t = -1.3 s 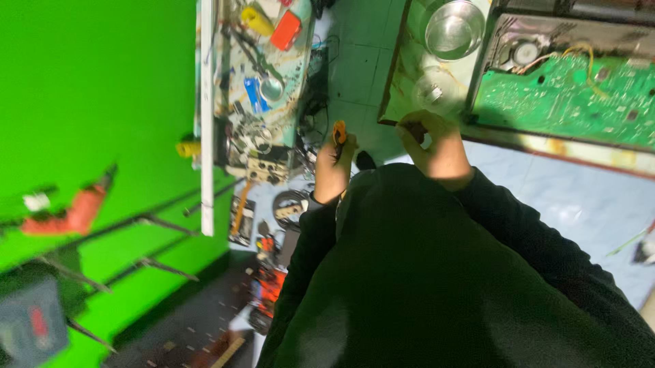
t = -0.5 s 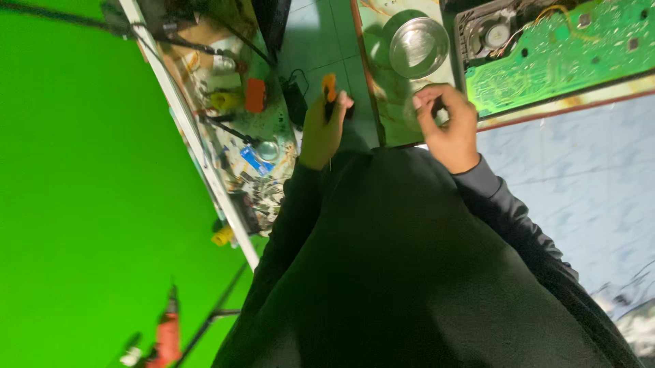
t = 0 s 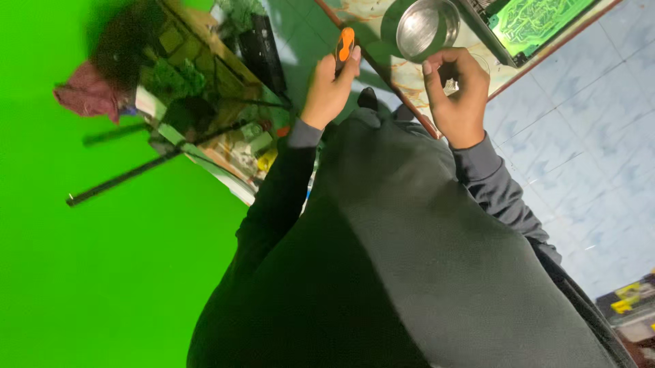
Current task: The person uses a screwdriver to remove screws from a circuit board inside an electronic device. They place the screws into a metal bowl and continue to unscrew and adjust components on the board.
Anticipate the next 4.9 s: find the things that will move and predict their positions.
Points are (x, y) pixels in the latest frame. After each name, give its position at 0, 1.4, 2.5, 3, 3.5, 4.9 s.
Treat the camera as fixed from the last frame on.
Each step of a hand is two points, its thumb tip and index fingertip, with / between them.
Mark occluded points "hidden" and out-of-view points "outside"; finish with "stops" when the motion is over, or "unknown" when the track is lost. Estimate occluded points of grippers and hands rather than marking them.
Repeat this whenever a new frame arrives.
orange and black screwdriver: (344, 49) outside outside (517, 3) outside outside
left hand: (357, 53)/(352, 74) outside outside outside/(514, 6) outside outside
right hand: (426, 65)/(434, 64) outside/(546, 5) outside (528, 5)/outside outside outside

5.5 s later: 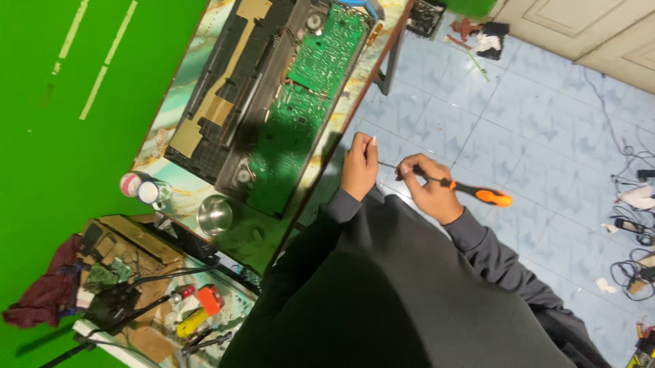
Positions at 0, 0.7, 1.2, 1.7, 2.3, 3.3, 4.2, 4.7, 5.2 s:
orange and black screwdriver: (469, 190) (497, 100) (500, 14) outside outside outside outside (444, 20) (441, 31)
left hand: (375, 140)/(370, 146) (367, 108)/(372, 109) (365, 91)/(367, 83) (378, 60)/(377, 57) (390, 27)/(391, 19) (385, 26)/(389, 21) (380, 59)/(366, 60) (381, 60)/(368, 56) (380, 67)/(366, 61)
right hand: (403, 167)/(401, 167) (399, 116)/(390, 111) (399, 73)/(391, 65) (405, 35)/(403, 30) (409, 0)/outside outside (381, 29)/(379, 26) (388, 53)/(383, 49) (395, 19)/(382, 35)

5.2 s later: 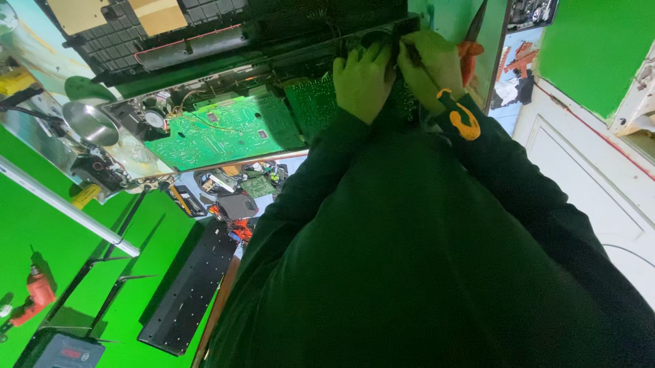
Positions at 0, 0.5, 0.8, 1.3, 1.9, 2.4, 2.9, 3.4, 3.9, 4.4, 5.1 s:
orange and black screwdriver: (455, 112) (453, 113) (428, 126) (439, 121) (438, 91) (447, 96) (455, 100) (458, 69) (467, 64) (472, 55) (455, 45)
left hand: (387, 68)/(387, 42) (388, 69)/(385, 44) (391, 63)/(382, 35) (432, 107)/(444, 89) (446, 77)/(463, 50) (467, 101)/(471, 65) (455, 85)/(462, 67) (452, 66)/(463, 48) (457, 56)/(458, 38) (457, 48)/(469, 15) (445, 42)/(451, 17)
right hand: (464, 34)/(437, 27) (402, 55)/(403, 39) (400, 58)/(402, 46) (402, 45)/(409, 40) (469, 88)/(467, 59) (465, 137)/(466, 119) (471, 113)/(457, 100) (462, 90)/(466, 66) (474, 90)/(478, 71) (475, 90)/(481, 65) (469, 74)/(469, 55)

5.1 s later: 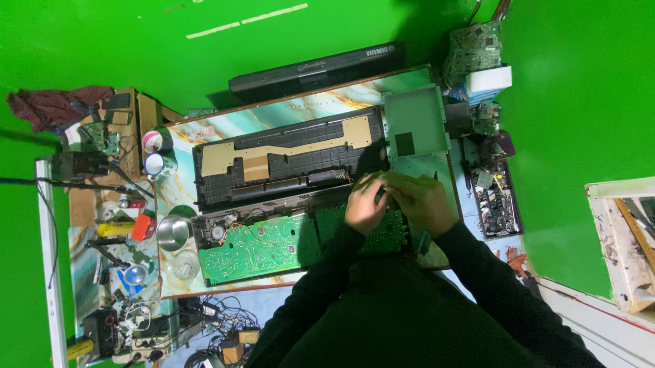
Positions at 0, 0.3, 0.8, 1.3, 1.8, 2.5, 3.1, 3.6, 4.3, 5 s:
right hand: (390, 191)/(387, 180) (387, 188)/(382, 171) (384, 187)/(377, 174) (384, 189)/(378, 175) (380, 186)/(378, 171) (381, 194)/(379, 176) (376, 197)/(365, 183) (384, 191)/(377, 182) (389, 188)/(383, 174) (390, 186)/(385, 173)

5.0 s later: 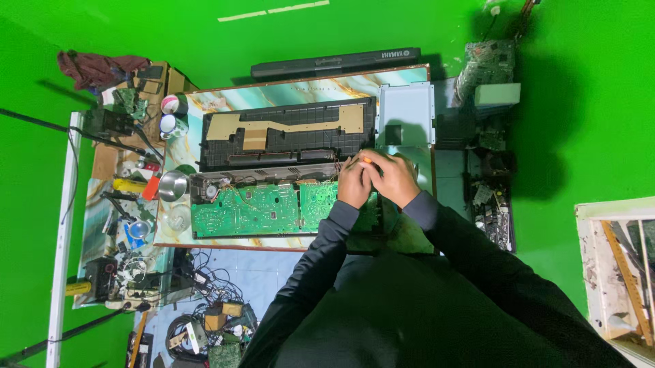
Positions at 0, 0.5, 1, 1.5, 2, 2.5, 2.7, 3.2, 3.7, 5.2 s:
orange and black screwdriver: (366, 160) (372, 162) (363, 207) (357, 227) (350, 223) (265, 291) (217, 353) outside outside outside
left hand: (368, 168)/(369, 161) (372, 169)/(372, 159) (366, 207)/(367, 199) (360, 226)/(362, 216) (353, 227)/(358, 218) (274, 295)/(272, 300) (227, 356)/(229, 356) outside outside outside
right hand: (365, 164)/(363, 151) (371, 171)/(366, 154) (361, 209)/(355, 196) (355, 224)/(353, 216) (360, 226)/(360, 208) (282, 286)/(286, 285) (237, 344)/(239, 341) outside outside outside

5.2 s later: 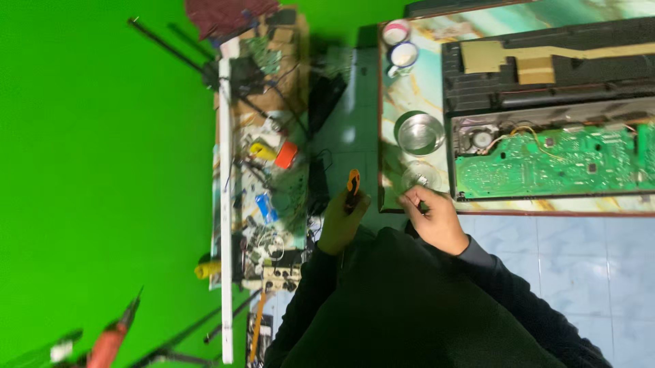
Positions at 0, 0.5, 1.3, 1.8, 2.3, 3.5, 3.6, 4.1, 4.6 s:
orange and black screwdriver: (352, 189) (480, 151) (556, 97) (588, 76) (596, 145) outside outside outside outside
left hand: (366, 200)/(362, 203) (485, 164)/(481, 168) (574, 105)/(545, 117) (601, 89)/(572, 95) (601, 159)/(586, 167) outside/(654, 247) outside outside outside
right hand: (404, 200)/(405, 199) (530, 187)/(529, 185) (653, 119)/(650, 116) outside outside/(654, 204) (628, 274)/(641, 269) (634, 272)/(647, 268) (635, 263)/(651, 260) (616, 264)/(624, 262)

